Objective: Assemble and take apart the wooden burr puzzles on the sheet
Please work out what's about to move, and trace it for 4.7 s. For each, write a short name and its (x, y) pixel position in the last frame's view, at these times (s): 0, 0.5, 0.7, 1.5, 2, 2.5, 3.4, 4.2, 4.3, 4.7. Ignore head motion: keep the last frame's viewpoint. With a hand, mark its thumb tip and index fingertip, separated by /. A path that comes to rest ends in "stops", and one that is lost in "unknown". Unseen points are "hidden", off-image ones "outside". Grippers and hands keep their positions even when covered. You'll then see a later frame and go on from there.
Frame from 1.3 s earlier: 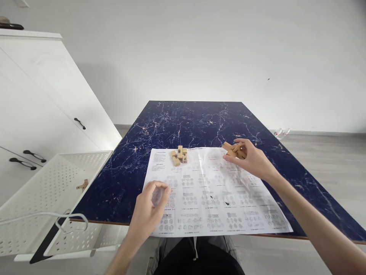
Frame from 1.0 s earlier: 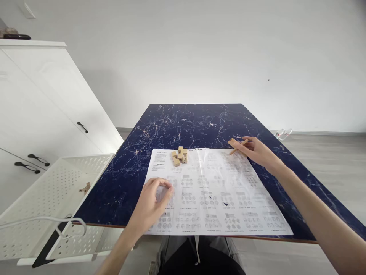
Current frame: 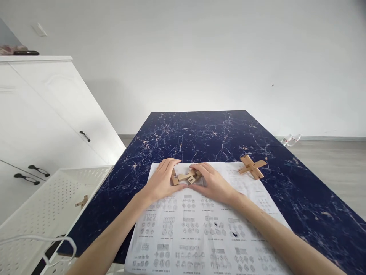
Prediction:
pale notched-block wooden burr puzzle: (186, 177) (187, 175) (187, 173) (187, 167) (188, 168) (187, 173) (188, 177) stops
left hand: (188, 186)/(183, 164) (183, 179)/(177, 161) (181, 174)/(176, 155) (176, 162)/(177, 169) (179, 164)/(184, 166) (191, 183)/(189, 162) (193, 189)/(194, 169) (194, 192)/(197, 173) stops
right hand: (190, 185)/(188, 170) (200, 181)/(195, 166) (204, 176)/(205, 174) (200, 168)/(200, 166) (199, 170)/(197, 168) (192, 176)/(196, 177) (195, 174)/(199, 183) stops

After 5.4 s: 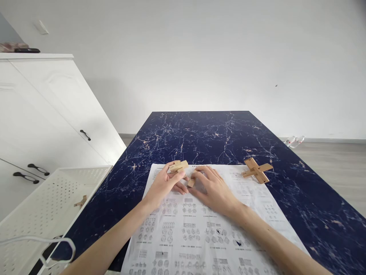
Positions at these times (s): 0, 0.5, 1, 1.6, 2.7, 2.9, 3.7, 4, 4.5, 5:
pale notched-block wooden burr puzzle: (180, 169) (184, 174) (190, 185) (188, 184) (197, 172) (222, 159) (238, 163) stops
left hand: (186, 170)/(184, 165) (193, 182)/(187, 165) (196, 201)/(194, 172) (192, 194)/(193, 179) (195, 195)/(189, 165) (193, 186)/(189, 166) (191, 190)/(187, 195) (189, 190)/(187, 195) stops
right hand: (190, 188)/(190, 180) (199, 171)/(189, 172) (192, 189)/(187, 180) (193, 182)/(195, 192) (202, 166)/(204, 188) (216, 157)/(214, 163) (189, 185)/(194, 192) (189, 189)/(193, 196) stops

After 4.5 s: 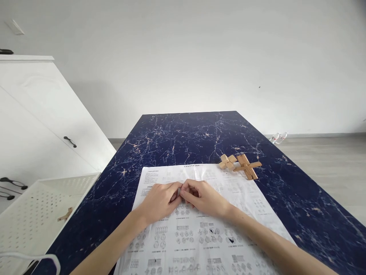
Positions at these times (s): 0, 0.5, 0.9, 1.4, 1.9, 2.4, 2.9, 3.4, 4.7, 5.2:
darker flat-slat wooden burr puzzle: (247, 167) (247, 167) (247, 167) (247, 167) (247, 167) (247, 167) (247, 167) (249, 166) (189, 183) (186, 195)
left hand: (180, 194)/(179, 198) (180, 194)/(179, 197) (180, 194)/(180, 197) (181, 194)/(179, 198) (183, 193)/(185, 192) (183, 193)/(185, 193) (184, 194)/(186, 194) (183, 193)/(186, 193) (192, 219)/(179, 163) (191, 234)/(191, 175)
right hand: (181, 192)/(184, 199) (181, 192)/(184, 199) (181, 193)/(184, 199) (180, 191)/(184, 198) (195, 165)/(204, 188) (236, 151)/(225, 181) (266, 159)/(261, 186) (249, 161)/(253, 178) (189, 190)/(202, 201) (187, 201)/(203, 209)

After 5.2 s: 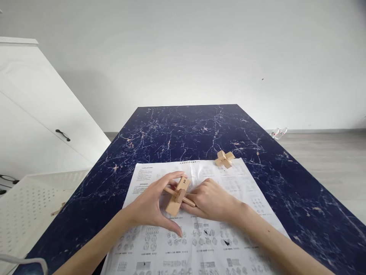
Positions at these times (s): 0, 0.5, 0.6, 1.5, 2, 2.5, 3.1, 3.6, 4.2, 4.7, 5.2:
darker flat-slat wooden burr puzzle: (178, 196) (175, 186) (175, 186) (175, 184) (175, 186) (174, 196) (173, 187) (174, 186) (182, 169) (177, 185) (177, 183)
left hand: (182, 237)/(185, 173) (183, 208)/(179, 169) (183, 207)/(180, 170) (182, 202)/(178, 171) (185, 205)/(179, 173) (185, 208)/(185, 177) (185, 210)/(179, 171) (184, 207)/(183, 184) (161, 168)/(164, 176) (181, 212)/(175, 161) (178, 201)/(175, 164)
right hand: (181, 200)/(197, 208) (186, 190)/(192, 195) (186, 188)/(192, 194) (187, 185)/(190, 190) (187, 184)/(188, 185) (182, 193)/(192, 201) (181, 181)/(194, 194) (183, 178)/(191, 191) (192, 165)/(197, 178) (185, 175)/(194, 189) (192, 169)/(201, 182)

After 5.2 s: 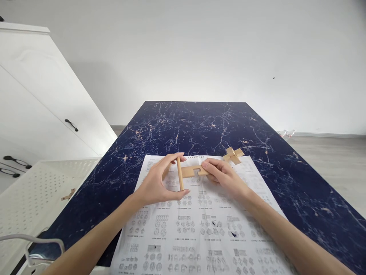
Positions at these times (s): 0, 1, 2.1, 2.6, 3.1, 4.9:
darker flat-slat wooden burr puzzle: (189, 173) (179, 177) (154, 164) stops
pale notched-block wooden burr puzzle: (233, 155) (233, 155) (233, 155) (233, 155) (233, 155) (186, 173)
left hand: (187, 190)/(186, 155) (188, 184)/(189, 166) (180, 183)/(183, 192) stops
right hand: (203, 160)/(210, 174) (194, 174)/(191, 168) (196, 174)/(193, 177) (196, 173)/(193, 177) (211, 157)/(220, 146) (190, 194)/(193, 198)

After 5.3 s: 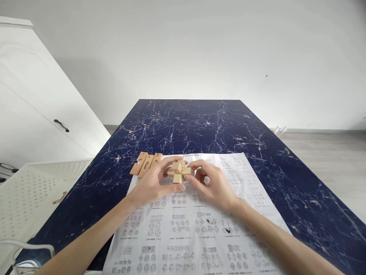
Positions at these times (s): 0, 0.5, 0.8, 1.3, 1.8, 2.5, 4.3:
pale notched-block wooden burr puzzle: (179, 171) (180, 175) (179, 179) (179, 183) (175, 174) (174, 163) (176, 172)
left hand: (184, 186)/(184, 160) (182, 176)/(188, 178) (181, 176)/(188, 183) (178, 182)/(190, 176) (169, 160)/(184, 176) (176, 164)/(179, 164) (173, 177)/(185, 160)
right hand: (187, 176)/(188, 171) (190, 174)/(184, 170) (189, 175)/(183, 171) (184, 181)/(181, 175) (184, 177)/(182, 175) (191, 166)/(193, 165) (186, 176)/(187, 176)

